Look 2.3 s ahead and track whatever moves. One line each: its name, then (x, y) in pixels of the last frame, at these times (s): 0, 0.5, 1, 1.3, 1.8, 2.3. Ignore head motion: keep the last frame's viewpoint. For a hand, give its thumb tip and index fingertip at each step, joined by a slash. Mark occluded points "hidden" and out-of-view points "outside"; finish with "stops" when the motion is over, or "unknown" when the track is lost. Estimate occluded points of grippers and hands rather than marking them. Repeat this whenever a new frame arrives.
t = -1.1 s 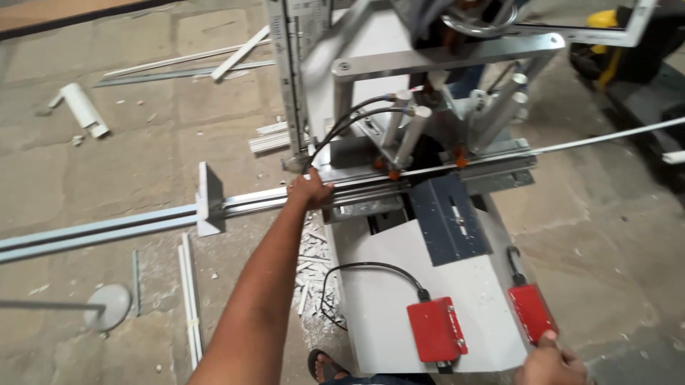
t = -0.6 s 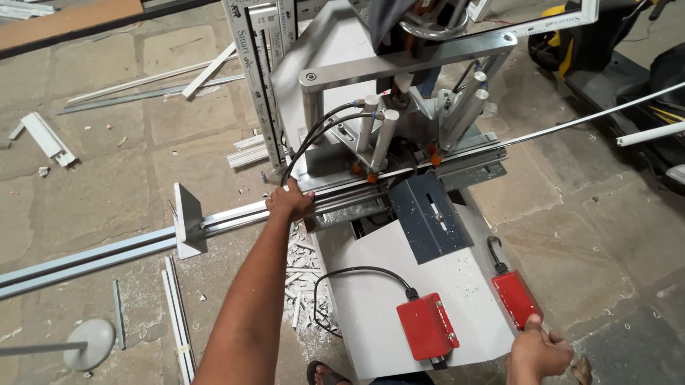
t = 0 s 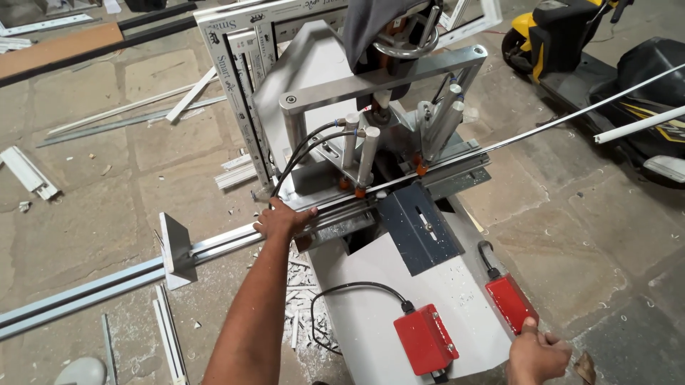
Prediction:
left hand: (317, 210)/(275, 205) (316, 210)/(275, 202) (313, 214)/(268, 205) (310, 216)/(268, 207) (321, 211)/(284, 194) (293, 230)/(279, 220)
right hand: (529, 318)/(545, 337) (529, 319)/(546, 334) (519, 323)/(535, 328) (519, 321)/(537, 324) (445, 380)/(457, 377) outside

